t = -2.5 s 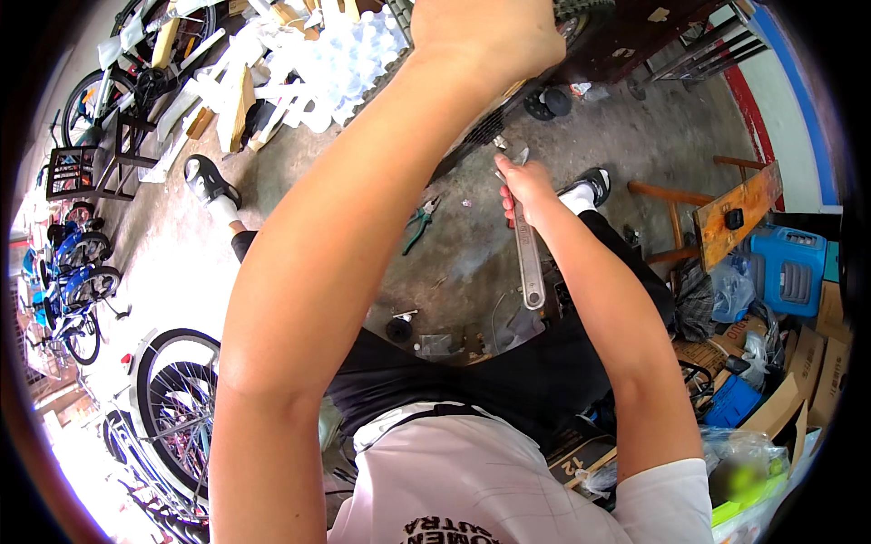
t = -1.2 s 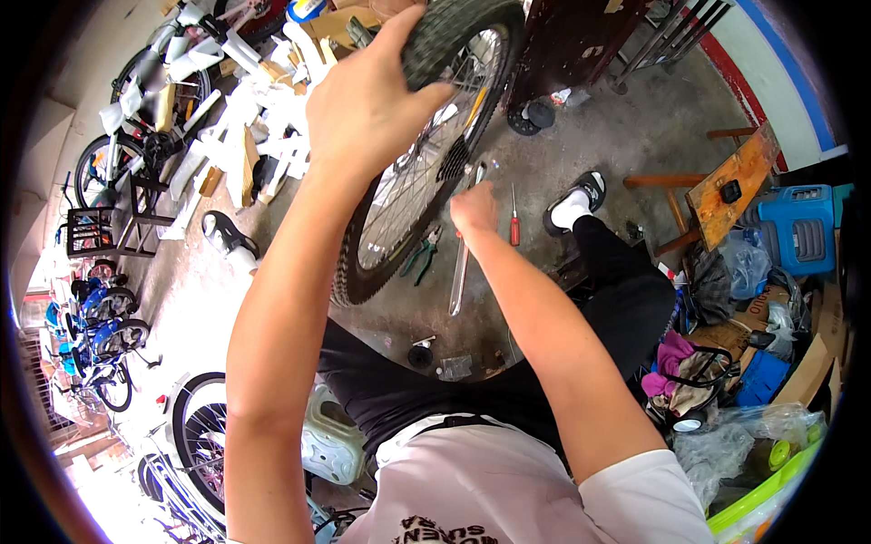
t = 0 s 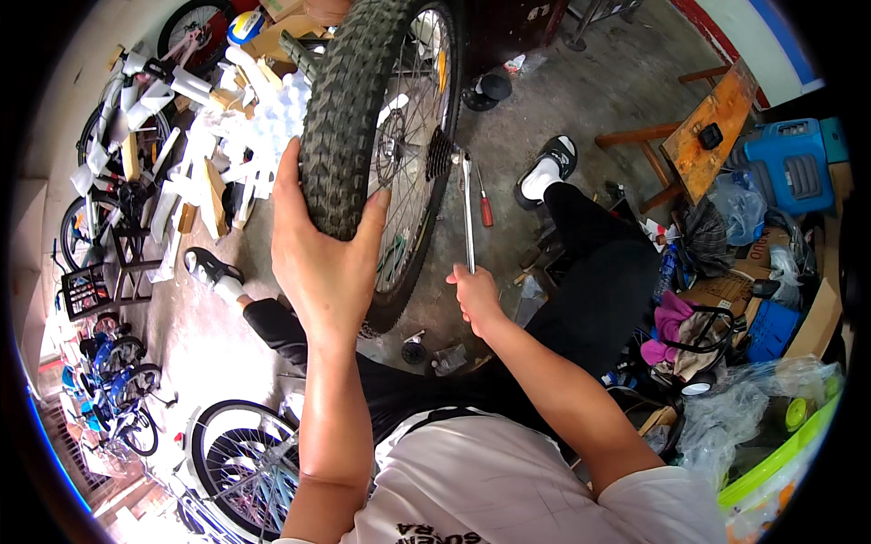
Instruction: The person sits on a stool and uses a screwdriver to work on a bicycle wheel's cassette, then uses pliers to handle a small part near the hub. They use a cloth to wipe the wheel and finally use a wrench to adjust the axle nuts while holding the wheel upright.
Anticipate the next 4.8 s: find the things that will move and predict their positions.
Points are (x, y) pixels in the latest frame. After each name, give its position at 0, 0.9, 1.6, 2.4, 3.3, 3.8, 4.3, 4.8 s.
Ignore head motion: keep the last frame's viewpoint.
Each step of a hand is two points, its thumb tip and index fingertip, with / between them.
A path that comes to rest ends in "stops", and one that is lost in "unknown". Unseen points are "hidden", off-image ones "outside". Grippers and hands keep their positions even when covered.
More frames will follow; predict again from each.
bicycle wheel with knobby tire: (385, 147) (483, 144) (364, 149) (383, 125) (399, 119) (417, 133) (418, 147) (407, 138)
large silver adjustable wrench: (470, 228) hidden (459, 230) (458, 217) (472, 224) (470, 230) (459, 231) (441, 225)
left hand: (378, 197)/(297, 142) (466, 237)/(400, 147) (394, 225)/(304, 180) (387, 170)/(309, 123) (415, 213)/(341, 139) (419, 231)/(351, 151) (416, 220)/(368, 128) (385, 190)/(328, 112)
right hand: (457, 265)/(454, 279) (465, 275)/(457, 295) (452, 208)/(458, 219) (445, 250)/(440, 264) (459, 257)/(459, 273) (449, 262)/(448, 275) (438, 264)/(432, 280) (420, 237)/(428, 244)

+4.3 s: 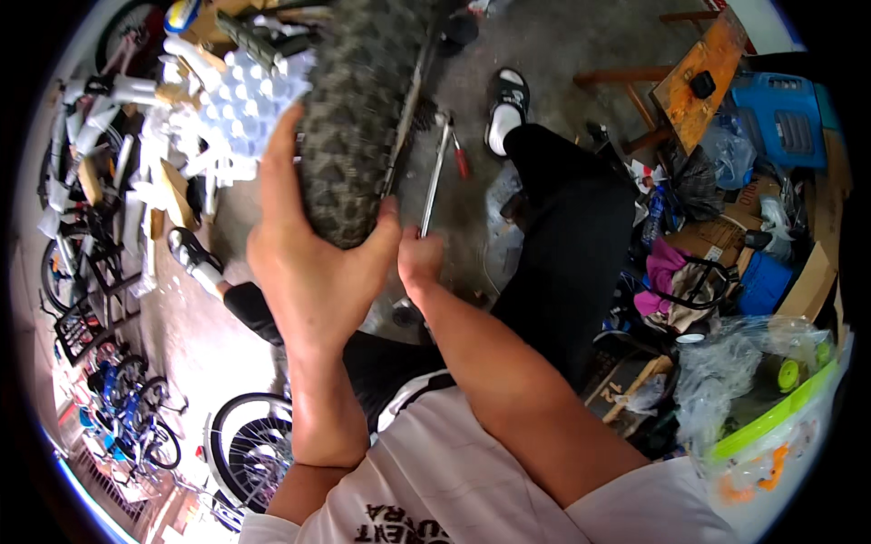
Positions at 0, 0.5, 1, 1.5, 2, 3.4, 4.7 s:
bicycle wheel with knobby tire: (367, 122) (354, 112) (330, 119) (316, 112) (353, 92) (315, 114) (304, 124)
large silver adjustable wrench: (433, 188) (412, 187) (422, 154) (403, 172) (420, 170) (417, 186) (416, 210)
left hand: (379, 206)/(303, 113) (339, 176)/(258, 100) (444, 230)/(417, 187) (407, 208)/(388, 225) (415, 204)/(403, 220) (419, 223)/(411, 243) (425, 246)/(418, 259)
right hand: (414, 226)/(412, 242) (392, 202)/(401, 206) outside outside outside outside outside

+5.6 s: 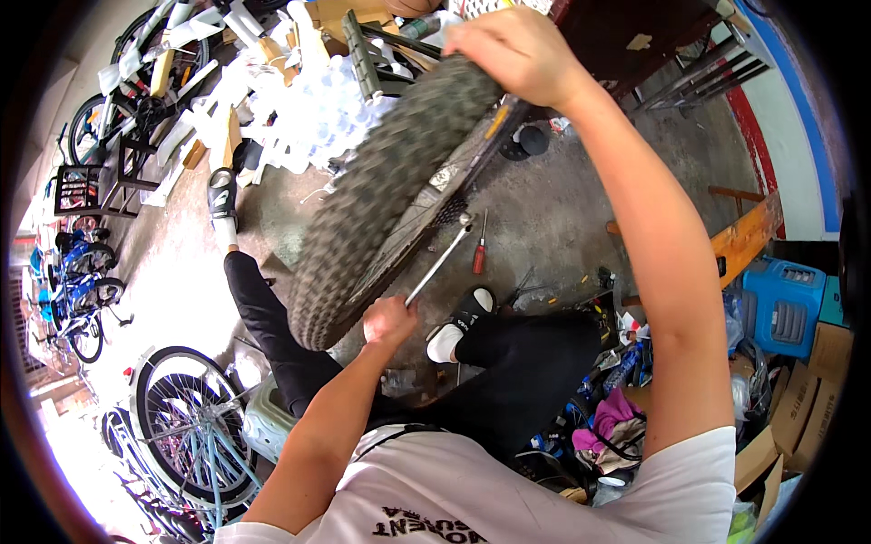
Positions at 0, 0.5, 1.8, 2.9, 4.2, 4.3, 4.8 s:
bicycle wheel with knobby tire: (408, 197) (414, 186) (384, 146) (380, 178) (391, 182) stops
large silver adjustable wrench: (430, 273) (438, 270) (475, 212) (427, 258) (446, 248) (444, 253) (457, 237)
left hand: (419, 300)/(406, 307) (418, 303)/(405, 311) (495, 186)/(496, 194) (420, 305)/(425, 291) (440, 273)/(428, 270) (435, 281)/(425, 276) (452, 268)/(441, 253)
right hand: (458, 36)/(469, 52) (448, 36)/(463, 53) (398, 5)/(429, 25) (425, 14)/(430, 23) (435, 8)/(440, 22) (439, 8)/(442, 21) (453, 2)/(458, 22)

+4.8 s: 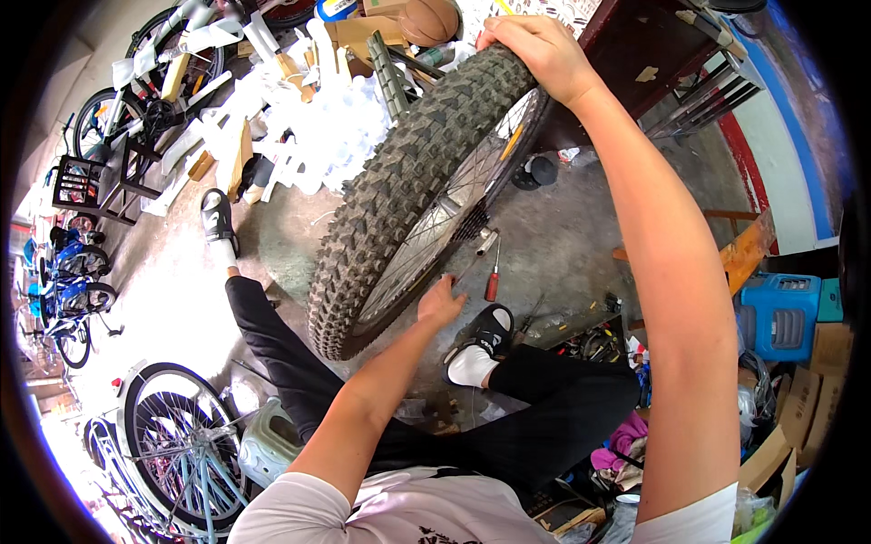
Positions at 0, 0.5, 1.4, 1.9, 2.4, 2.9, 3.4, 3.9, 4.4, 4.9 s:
bicycle wheel with knobby tire: (429, 201) (427, 205) (419, 208) (413, 201) (422, 203) (420, 206) (410, 224) (446, 203) (446, 209) (446, 215)
large silver adjustable wrench: (470, 264) (472, 257) (472, 257) (472, 257) (472, 257) (472, 257) (472, 257) (471, 250) (450, 293) (496, 228)
left hand: (463, 296)/(450, 282) (381, 393)/(381, 382) (349, 539)/(354, 534) (334, 525)/(338, 522) (330, 530)/(336, 526) (303, 527)/(306, 528) (483, 132)/(510, 58) (489, 122)/(526, 81) (483, 166)/(514, 109) (468, 181)/(496, 132)
right hand: (495, 28)/(494, 48) (496, 29)/(488, 43) (511, 31)/(505, 50) (506, 33)/(501, 50) (518, 33)/(509, 47) (508, 32)/(494, 41) (514, 37)/(499, 29) (454, 266)/(471, 242) (427, 298)/(426, 295) (491, 226)/(495, 218)

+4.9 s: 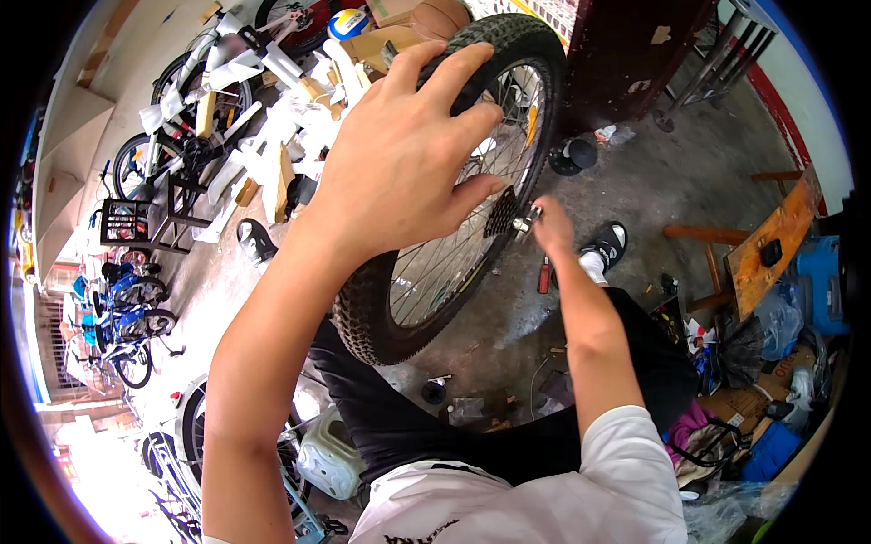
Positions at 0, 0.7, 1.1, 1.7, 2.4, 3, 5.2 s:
bicycle wheel with knobby tire: (456, 211) (462, 197) (456, 205) (448, 190) (454, 192) (436, 216) (450, 247)
large silver adjustable wrench: (532, 218) (475, 293) (489, 260) (543, 189) (498, 273) (502, 280) (515, 264)
left hand: (474, 173)/(490, 120) (471, 160)/(484, 106) (481, 153)/(483, 106) (453, 174)/(460, 124) (437, 130)/(472, 109) (432, 132)/(457, 99) (480, 141)/(505, 115)
right hand: (532, 217)/(534, 209) (454, 317)/(458, 301) (475, 298)/(509, 237) (574, 127)/(574, 124) (496, 295)/(475, 314) (487, 282)/(487, 282) (501, 291)/(505, 288)

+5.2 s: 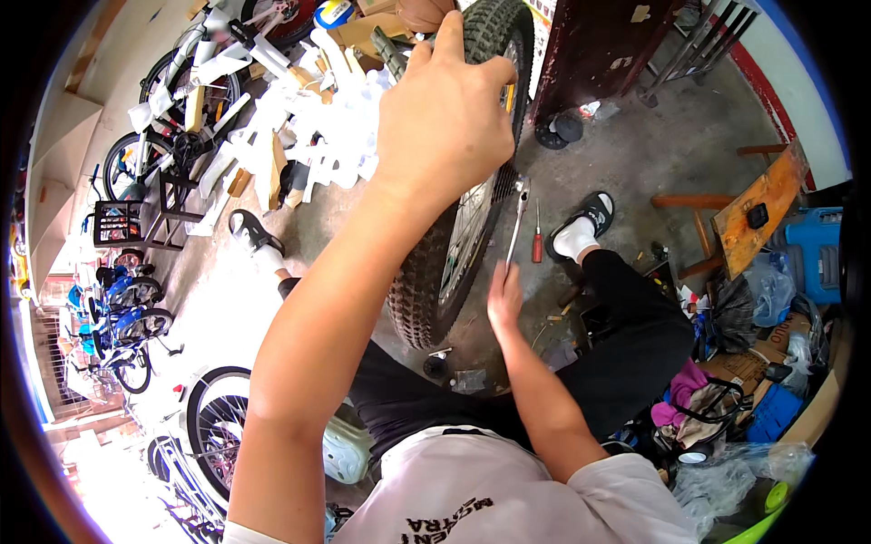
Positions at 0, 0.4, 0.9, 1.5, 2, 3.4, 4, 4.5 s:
bicycle wheel with knobby tire: (463, 197) (487, 212) (462, 194) (469, 147) (468, 126) (477, 146) (491, 142) (472, 140)
large silver adjustable wrench: (514, 234) (520, 243) (513, 240) (510, 238) (538, 173) (488, 244) (516, 226) (518, 221)
left hand: (488, 101)/(509, 79) (515, 119)/(537, 94) (464, 101)/(479, 77) (445, 113)/(472, 86) (442, 118)/(469, 91) (462, 108)/(489, 85) (451, 124)/(480, 100) (442, 136)/(476, 110)
right hand: (502, 259)/(505, 257) (511, 277)/(501, 285) (491, 281)/(501, 284) (499, 266)/(497, 260) (539, 150)/(549, 139) (465, 270)/(473, 274) (490, 249)/(498, 251) (506, 229)/(514, 226)

